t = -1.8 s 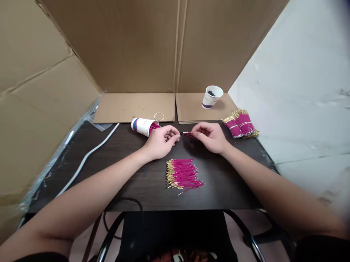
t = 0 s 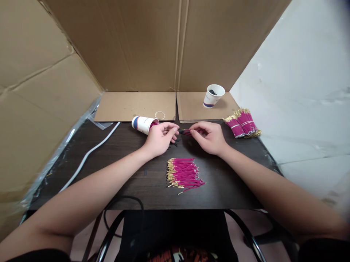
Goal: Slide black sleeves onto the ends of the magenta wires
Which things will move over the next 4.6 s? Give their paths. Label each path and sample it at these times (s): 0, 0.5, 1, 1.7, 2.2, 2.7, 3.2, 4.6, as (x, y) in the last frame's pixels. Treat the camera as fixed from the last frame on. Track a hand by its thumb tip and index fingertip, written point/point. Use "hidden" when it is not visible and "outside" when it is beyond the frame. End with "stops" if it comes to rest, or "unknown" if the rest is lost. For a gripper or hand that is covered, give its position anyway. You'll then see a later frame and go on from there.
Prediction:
left hand: (177, 129)/(179, 128) (180, 131)/(182, 130) (180, 132)/(181, 131) (180, 132)/(181, 132) (181, 134)/(182, 132) (182, 135)/(182, 132) (182, 135)/(182, 132) (170, 133)/(172, 133)

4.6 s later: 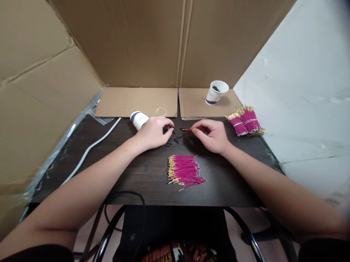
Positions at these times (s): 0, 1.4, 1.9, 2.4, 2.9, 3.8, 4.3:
left hand: (171, 129)/(173, 129) (168, 146)/(165, 149) (182, 139)/(182, 139) (182, 129)/(182, 127) (183, 126)/(181, 125) (185, 127)/(182, 130) (185, 128)/(184, 130)

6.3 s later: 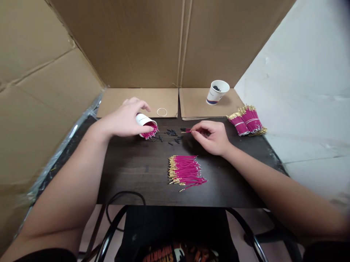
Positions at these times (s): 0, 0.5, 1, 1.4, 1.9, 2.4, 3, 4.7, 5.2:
paper cup of magenta wires: (146, 124) (146, 125) (148, 124) (145, 113) (124, 103) (106, 101) (104, 102) (96, 97) (96, 97)
left hand: (153, 130)/(151, 114) (152, 128)/(148, 116) (157, 122)/(148, 114) (153, 107)/(142, 108) (127, 94)/(119, 97) (110, 93)/(104, 94) (112, 94)/(100, 95) unknown

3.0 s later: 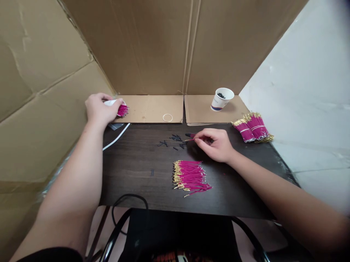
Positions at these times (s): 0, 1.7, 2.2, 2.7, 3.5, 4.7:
black sleeve: hidden hidden hidden hidden (165, 143) (187, 134)

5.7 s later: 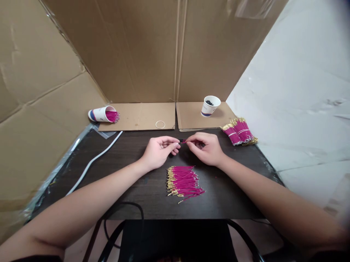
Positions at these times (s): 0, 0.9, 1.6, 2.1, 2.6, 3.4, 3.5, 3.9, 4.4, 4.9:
small bunch of magenta wires: (185, 141) (185, 140) (187, 142) (187, 140) (188, 130) (175, 142) stops
left hand: (181, 145)/(179, 143) (176, 143)/(172, 134) (174, 145)/(173, 143) (173, 145)/(174, 144) (182, 141)/(181, 138) (180, 139)/(182, 143) (181, 140)/(183, 143) (182, 141)/(180, 146) (183, 142)/(183, 147) (182, 143)/(184, 146)
right hand: (188, 142)/(187, 145) (190, 139)/(188, 141) (191, 145)/(192, 139) (193, 140)/(193, 143) (189, 134)/(192, 142) (178, 157)/(180, 153) (178, 157)/(180, 154) (177, 153)/(178, 156) (178, 152)/(180, 157) (178, 151)/(180, 158)

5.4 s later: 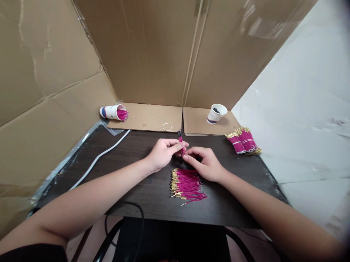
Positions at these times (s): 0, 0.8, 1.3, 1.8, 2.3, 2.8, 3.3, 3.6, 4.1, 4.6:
small bunch of magenta wires: (182, 146) (188, 140) (174, 126) (159, 105) (162, 107) (161, 107) (161, 108) (164, 110) (163, 108) (162, 108)
left hand: (188, 144)/(188, 147) (191, 147)/(190, 150) (175, 128)/(176, 131) (161, 112)/(155, 108) (161, 111)/(158, 111) (162, 110)/(157, 111) (163, 110)/(158, 112) (172, 112)/(166, 112) (166, 112)/(164, 113) (163, 110)/(161, 111)
right hand: (183, 157)/(183, 159) (185, 151)/(186, 158) (186, 149)/(186, 154) (188, 148)/(189, 153) (188, 149)/(188, 153) stops

